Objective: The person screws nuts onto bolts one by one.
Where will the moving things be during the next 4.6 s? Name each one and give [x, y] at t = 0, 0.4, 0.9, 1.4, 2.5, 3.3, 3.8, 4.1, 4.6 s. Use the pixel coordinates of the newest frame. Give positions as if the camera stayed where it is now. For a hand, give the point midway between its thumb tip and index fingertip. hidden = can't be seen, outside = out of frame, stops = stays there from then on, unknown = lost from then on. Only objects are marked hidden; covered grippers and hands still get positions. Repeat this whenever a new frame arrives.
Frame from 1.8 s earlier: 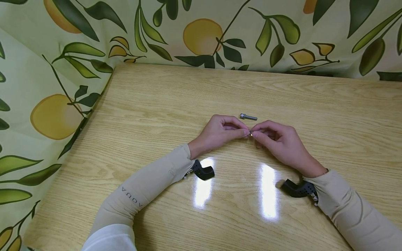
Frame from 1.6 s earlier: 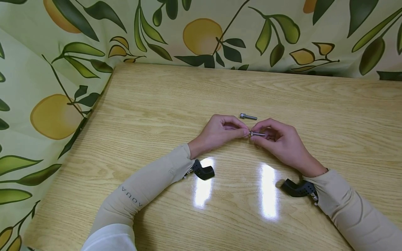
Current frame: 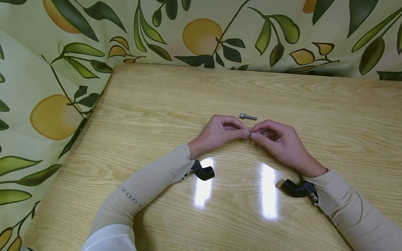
silver bolt: [250, 133] [257, 134] [250, 133] [257, 135] [257, 134] [257, 135] [259, 135] [257, 134] [257, 132]

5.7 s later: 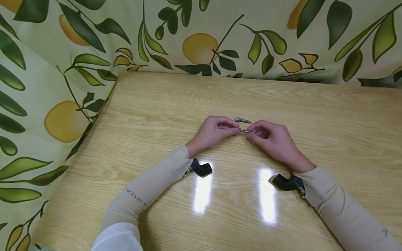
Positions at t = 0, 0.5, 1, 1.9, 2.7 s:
left hand: [242, 129] [243, 131] [242, 130] [182, 96] unknown
right hand: [250, 134] [252, 133] [251, 131] [308, 106] unknown

